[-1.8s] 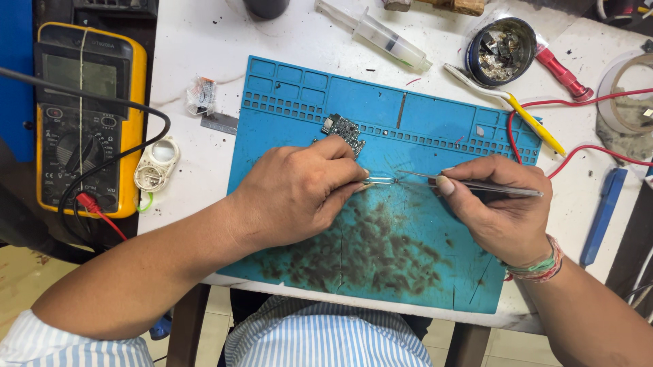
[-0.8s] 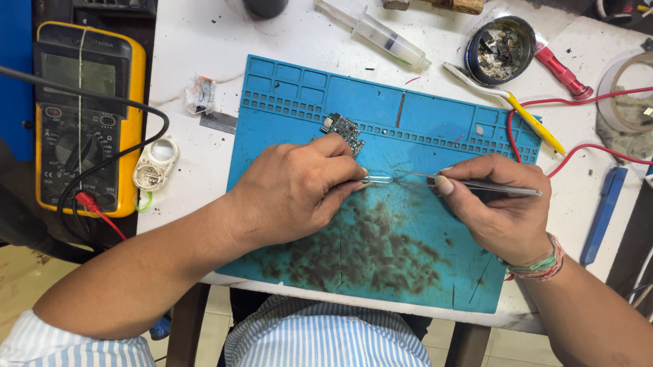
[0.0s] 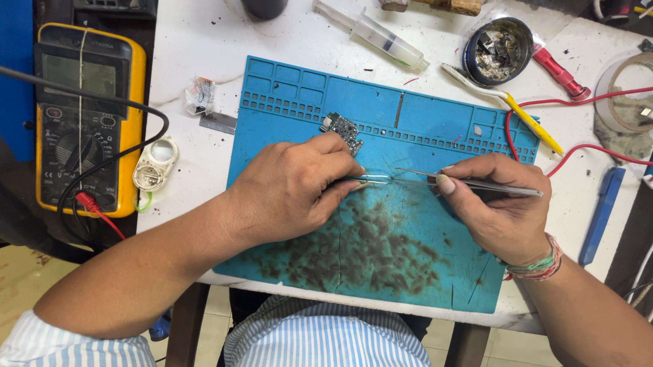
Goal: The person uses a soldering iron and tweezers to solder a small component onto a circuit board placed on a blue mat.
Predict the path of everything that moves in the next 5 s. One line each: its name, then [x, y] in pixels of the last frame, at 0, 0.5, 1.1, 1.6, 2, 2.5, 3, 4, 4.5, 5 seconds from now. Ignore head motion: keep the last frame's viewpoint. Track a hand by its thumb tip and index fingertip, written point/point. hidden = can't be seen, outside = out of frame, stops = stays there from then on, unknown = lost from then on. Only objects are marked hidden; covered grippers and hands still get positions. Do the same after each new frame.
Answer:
long metal tweezers: [469, 185] [466, 185] [463, 184] [463, 184] [464, 184] [462, 185] [462, 184] [463, 190] [457, 193] [457, 194]
right hand: [448, 179]/[449, 174] [444, 183]/[446, 175] [441, 183]/[443, 175] [440, 184]/[442, 175] [440, 182]/[442, 175] [441, 184]/[442, 176] [440, 185]/[440, 176] [440, 188]/[439, 176] [434, 195]/[433, 183] [433, 197]/[432, 184]

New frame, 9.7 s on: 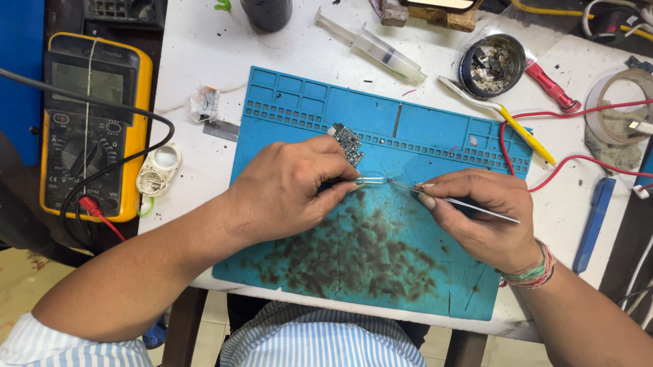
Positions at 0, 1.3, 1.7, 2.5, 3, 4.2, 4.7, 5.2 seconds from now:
metal tweezers: [359, 180] hidden [358, 180] [359, 179] [359, 179] [358, 180] [357, 179] [348, 190]

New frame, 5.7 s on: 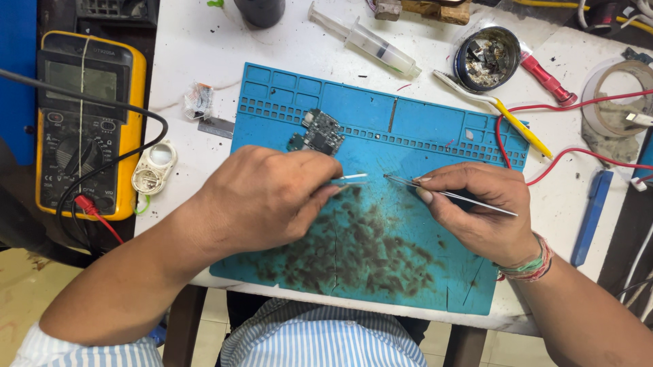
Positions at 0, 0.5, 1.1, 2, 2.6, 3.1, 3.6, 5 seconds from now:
metal tweezers: [345, 180] [356, 178] [357, 178] [357, 177] [358, 175] [355, 174] [356, 177] [350, 174]
long metal tweezers: [451, 195] [450, 193] [453, 194] [451, 196] [451, 197] [451, 197] [451, 196] [458, 161]
left hand: [331, 194]/[330, 176] [348, 190]/[345, 177] [347, 189]/[345, 178] [345, 184]/[346, 178] [346, 181]/[347, 175] [345, 183]/[344, 174] [345, 182]/[344, 176] [345, 183]/[347, 171]
right hand: [428, 196]/[427, 186] [428, 195]/[427, 185] [429, 196]/[428, 185] [428, 197]/[426, 185] [429, 199]/[425, 187] [429, 199]/[426, 186] [429, 198]/[426, 187] outside

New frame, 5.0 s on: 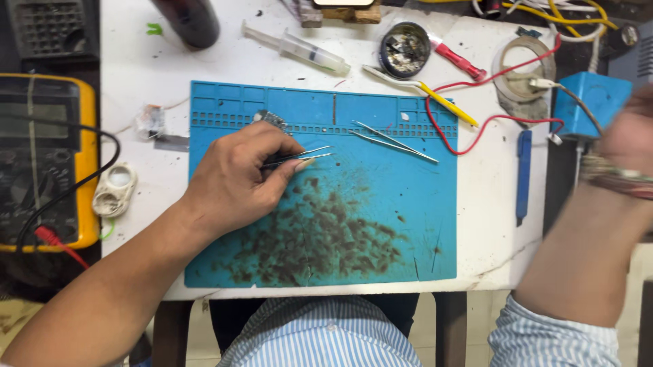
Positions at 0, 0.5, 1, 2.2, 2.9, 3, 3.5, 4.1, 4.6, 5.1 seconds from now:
green soldering iron: hidden hidden hidden [428, 160] [419, 175] stops
left hand: [297, 165]/[297, 154] [300, 173]/[296, 162] stops

